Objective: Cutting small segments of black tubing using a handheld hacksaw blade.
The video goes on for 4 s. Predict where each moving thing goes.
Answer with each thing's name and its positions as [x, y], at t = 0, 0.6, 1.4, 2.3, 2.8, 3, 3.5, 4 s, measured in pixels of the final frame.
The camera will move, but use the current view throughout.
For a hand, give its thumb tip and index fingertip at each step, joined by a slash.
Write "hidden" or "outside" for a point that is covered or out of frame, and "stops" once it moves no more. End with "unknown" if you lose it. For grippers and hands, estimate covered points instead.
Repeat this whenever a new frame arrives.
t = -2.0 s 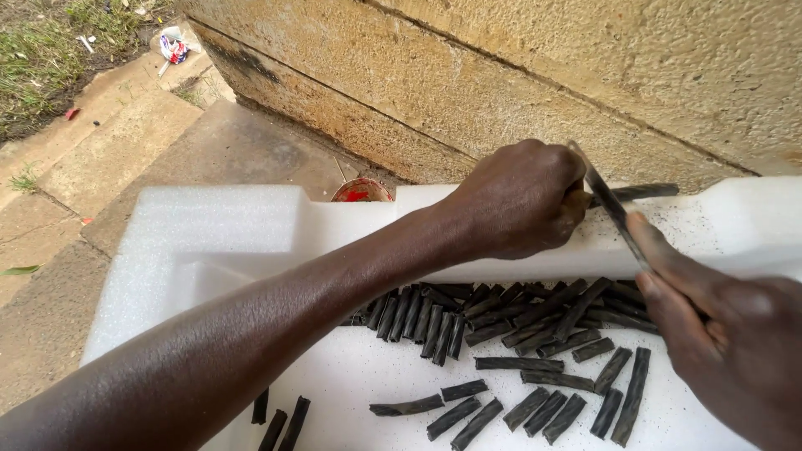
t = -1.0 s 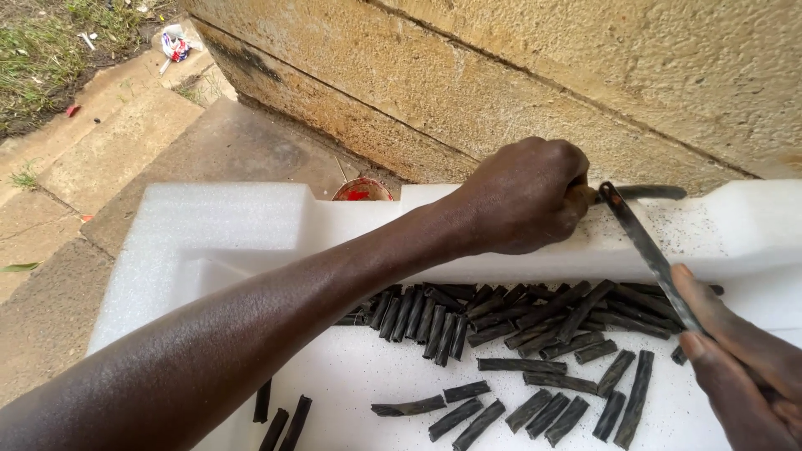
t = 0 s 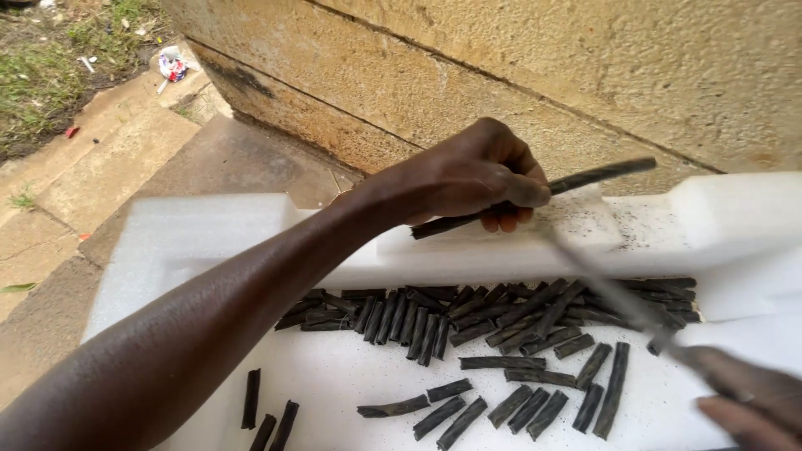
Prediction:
hacksaw blade: [664, 336] [577, 324] [577, 324] [577, 324] [577, 324] [577, 324] [588, 327] [583, 398]
long black tube: [541, 192] [553, 191] [564, 197] [577, 196] [580, 204] [583, 207] [598, 207] [598, 203]
left hand: [546, 199]/[533, 214] [527, 198]/[537, 187] [559, 205]/[550, 195] [577, 201]/[557, 193] [571, 218]/[555, 207] [558, 215]/[552, 206] [581, 212]/[551, 211] [582, 209]/[554, 210]
right hand: [703, 393]/[661, 343] [603, 191]/[618, 141] [604, 206]/[619, 189] [609, 215]/[606, 196] [600, 219]/[605, 202] [607, 214]/[610, 189] [593, 357]/[568, 330] [597, 409]/[598, 393]

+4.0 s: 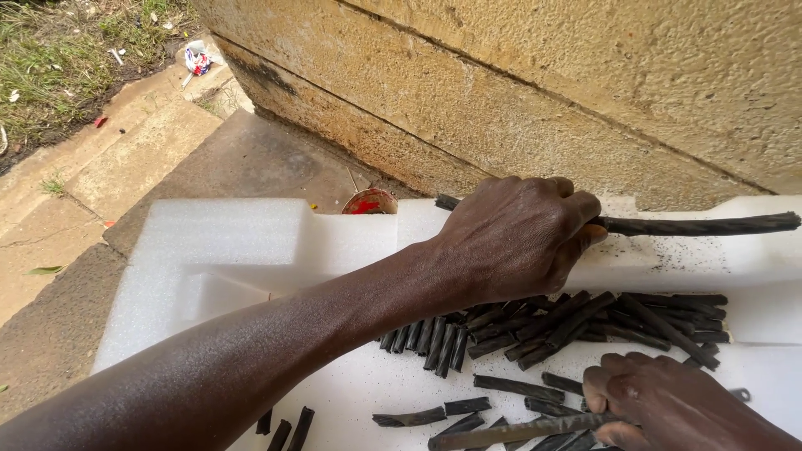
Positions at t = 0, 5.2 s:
hacksaw blade: [589, 421] [618, 256]
long black tube: [614, 225] [570, 220]
left hand: [597, 231]/[567, 229] [566, 245]/[569, 227]
right hand: [603, 433]/[605, 416] [639, 272]/[620, 218]

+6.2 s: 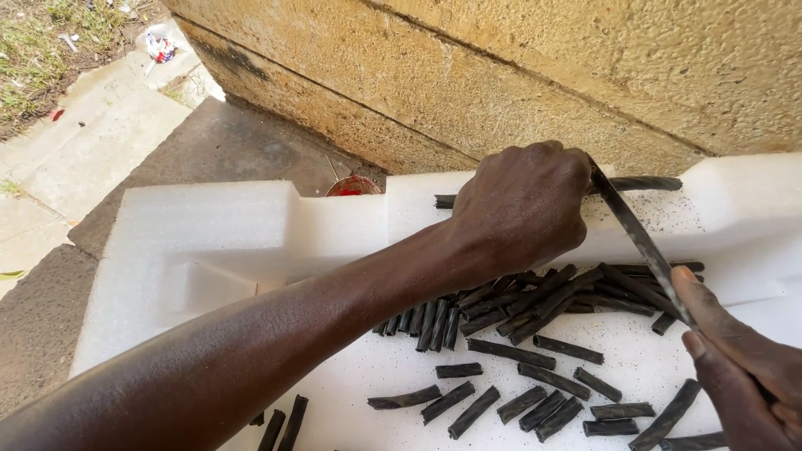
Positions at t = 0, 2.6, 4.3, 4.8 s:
hacksaw blade: [678, 301] [642, 254] [624, 229] [660, 287]
left hand: [544, 209]/[553, 212] [559, 218]/[575, 203] [590, 191]/[570, 214] [566, 191]/[564, 205]
right hand: [694, 340]/[681, 266] [681, 300]/[662, 235] [648, 271]/[624, 205] [684, 342]/[671, 265]

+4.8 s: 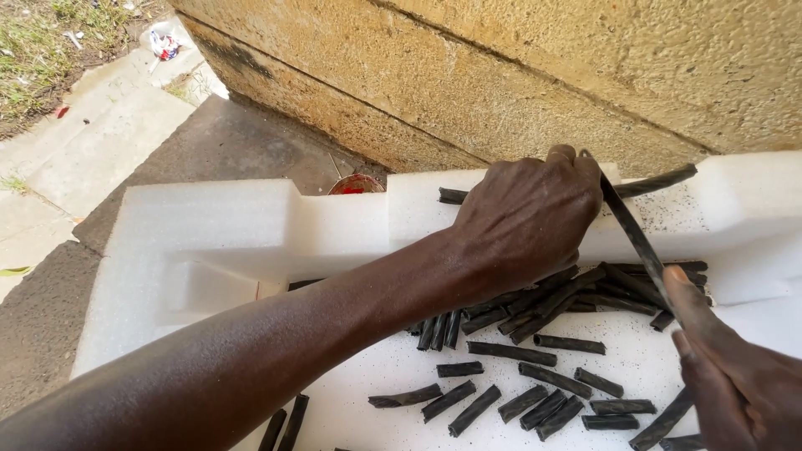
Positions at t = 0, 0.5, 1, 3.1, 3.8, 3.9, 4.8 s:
hacksaw blade: [664, 288] [615, 227] [662, 281] [633, 245] [628, 241] [648, 266] [648, 267]
left hand: [569, 191]/[568, 205] [572, 189]/[557, 208] [573, 187]/[568, 197] [570, 226]/[572, 197] [567, 210]/[568, 188] [564, 211]/[565, 195] [563, 208]/[567, 207]
right hand: [688, 343]/[675, 266] [636, 263]/[615, 200] [686, 333]/[667, 256] [651, 284]/[627, 217] [655, 280]/[633, 216] [669, 311]/[649, 239] [665, 309]/[647, 233]

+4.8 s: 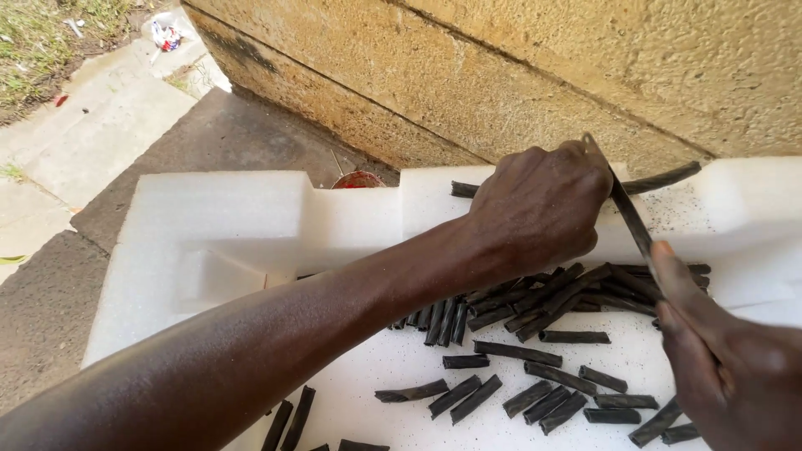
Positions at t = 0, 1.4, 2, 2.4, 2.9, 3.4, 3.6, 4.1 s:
hacksaw blade: [655, 263] [644, 236] [637, 228] [693, 299] [626, 225] [633, 240] [652, 265] [619, 216]
left hand: [572, 204]/[576, 203] [555, 197]/[574, 186] [567, 195]/[578, 190] [559, 213]/[578, 199] [565, 213]/[571, 191] [557, 217]/[571, 173] [556, 212]/[569, 189] [593, 207]/[580, 214]
right hand: [671, 304]/[656, 229] [668, 287]/[646, 219] [660, 265]/[636, 198] [718, 338]/[689, 263] [645, 269]/[625, 200] [650, 284]/[642, 219] [670, 309]/[655, 247] [651, 266]/[618, 198]

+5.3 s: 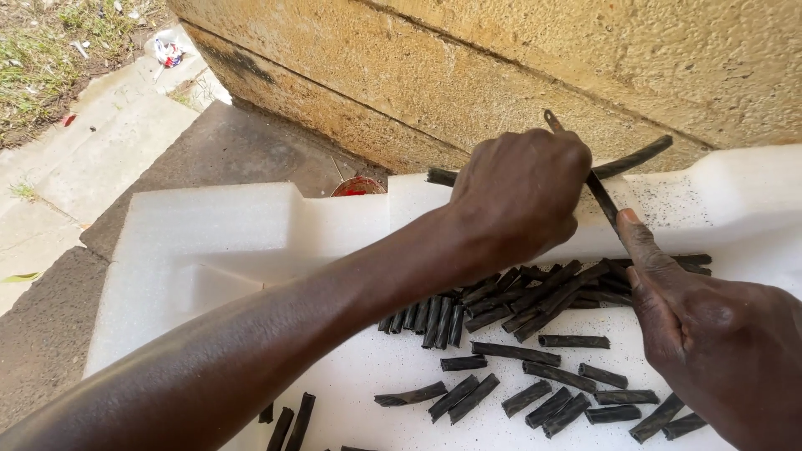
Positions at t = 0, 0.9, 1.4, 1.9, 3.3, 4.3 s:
hacksaw blade: [619, 228] [652, 280] [599, 205] [648, 262] [640, 263] [642, 255]
long black tube: [554, 178] [570, 180] [559, 182] [562, 183] [565, 180] [555, 179]
left hand: [531, 188]/[556, 203] [560, 183]/[549, 200] [535, 206]/[549, 201] [552, 205]/[558, 197] [540, 195]/[560, 176] [546, 203]/[555, 198]
right hand: [643, 278]/[625, 215] [676, 323]/[652, 255] [624, 254]/[595, 181] [677, 307]/[655, 235] [656, 297]/[636, 230] [662, 304]/[636, 233]

